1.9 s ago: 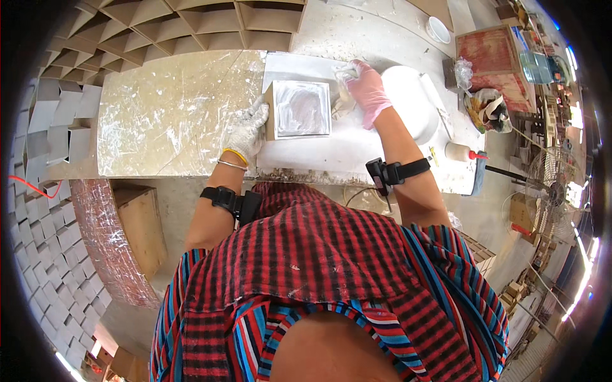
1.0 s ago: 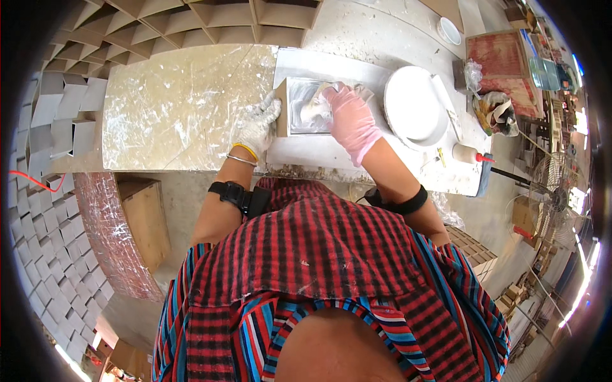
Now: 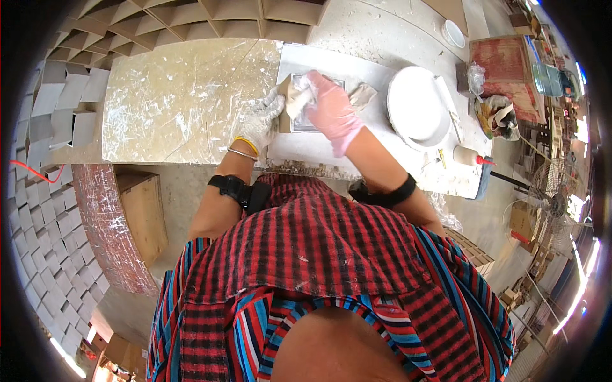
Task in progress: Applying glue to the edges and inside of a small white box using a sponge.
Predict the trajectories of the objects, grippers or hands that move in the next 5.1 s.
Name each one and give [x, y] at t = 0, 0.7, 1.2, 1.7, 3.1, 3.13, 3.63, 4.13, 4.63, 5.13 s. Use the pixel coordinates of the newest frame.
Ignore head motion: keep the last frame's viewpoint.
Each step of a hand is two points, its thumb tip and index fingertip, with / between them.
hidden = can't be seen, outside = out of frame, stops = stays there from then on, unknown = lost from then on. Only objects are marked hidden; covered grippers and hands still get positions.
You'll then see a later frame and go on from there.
glue-soaked pale sponge: [297, 97] [311, 126] [332, 127] [343, 105] [310, 114] [308, 113] [301, 115] [316, 113] [365, 124] [338, 96]
left hand: [281, 100]/[282, 91] [282, 100]/[282, 92] [282, 100]/[281, 91] [283, 99]/[282, 91] [281, 100]/[281, 94] [280, 100]/[281, 93] [278, 99]/[280, 92] [276, 101]/[277, 91] [290, 97]/[290, 82] [311, 142]/[312, 101]
right hand: [308, 101]/[305, 78] [320, 130]/[305, 110] [342, 125]/[322, 111] [347, 96]/[336, 89] [319, 112]/[308, 90] [317, 116]/[306, 95] [308, 114]/[299, 93] [322, 120]/[316, 103] [375, 112]/[368, 100] [344, 96]/[342, 76]

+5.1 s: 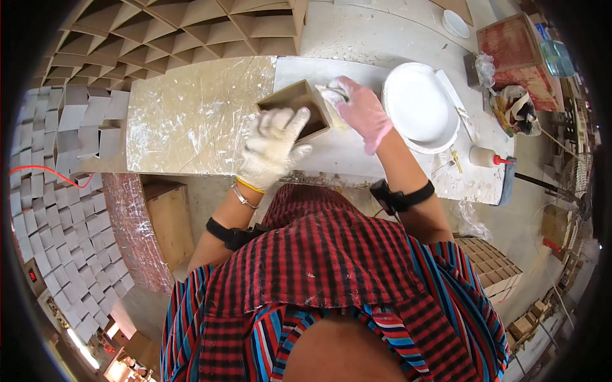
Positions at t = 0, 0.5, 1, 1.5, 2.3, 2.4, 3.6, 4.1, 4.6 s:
glue-soaked pale sponge: [334, 103] [332, 107] [357, 127] [306, 156] [316, 148] [313, 148] [285, 115] [278, 102] [307, 89]
left hand: [307, 150]/[304, 111] [307, 147]/[290, 95] [298, 150]/[285, 94] [292, 152]/[276, 97] [294, 152]/[272, 98] [295, 152]/[270, 99] [298, 151]/[264, 102] [286, 132]/[263, 102] [284, 123]/[266, 100]
right hand: [338, 102]/[337, 83] [327, 109]/[330, 95] [355, 121]/[361, 105] [306, 154]/[307, 142] [311, 150]/[307, 134] [309, 150]/[304, 134] [291, 117]/[281, 103] [280, 98]/[272, 84] [307, 81]/[295, 71]

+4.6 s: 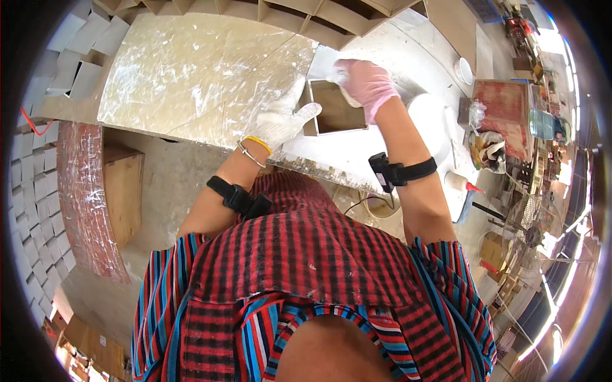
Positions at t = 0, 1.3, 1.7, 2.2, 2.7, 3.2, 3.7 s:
small cardboard box with white base: [335, 106] [335, 107] [349, 109] [315, 105] [302, 103] [372, 96] [376, 85]
glue-soaked pale sponge: [344, 84] [366, 149] [421, 156] [426, 137] [439, 145] [439, 121] [391, 97]
left hand: [316, 110]/[297, 80] [315, 108]/[298, 79] [346, 114]/[349, 94] [334, 117]/[328, 114] [298, 95]/[302, 91] [359, 75]/[377, 76] [362, 68]/[384, 71]
right hand: [349, 77]/[338, 63] [364, 140]/[365, 127] [422, 154]/[422, 144] [426, 139]/[436, 136] [446, 143]/[448, 139] [435, 126]/[443, 115] [381, 113]/[404, 96]

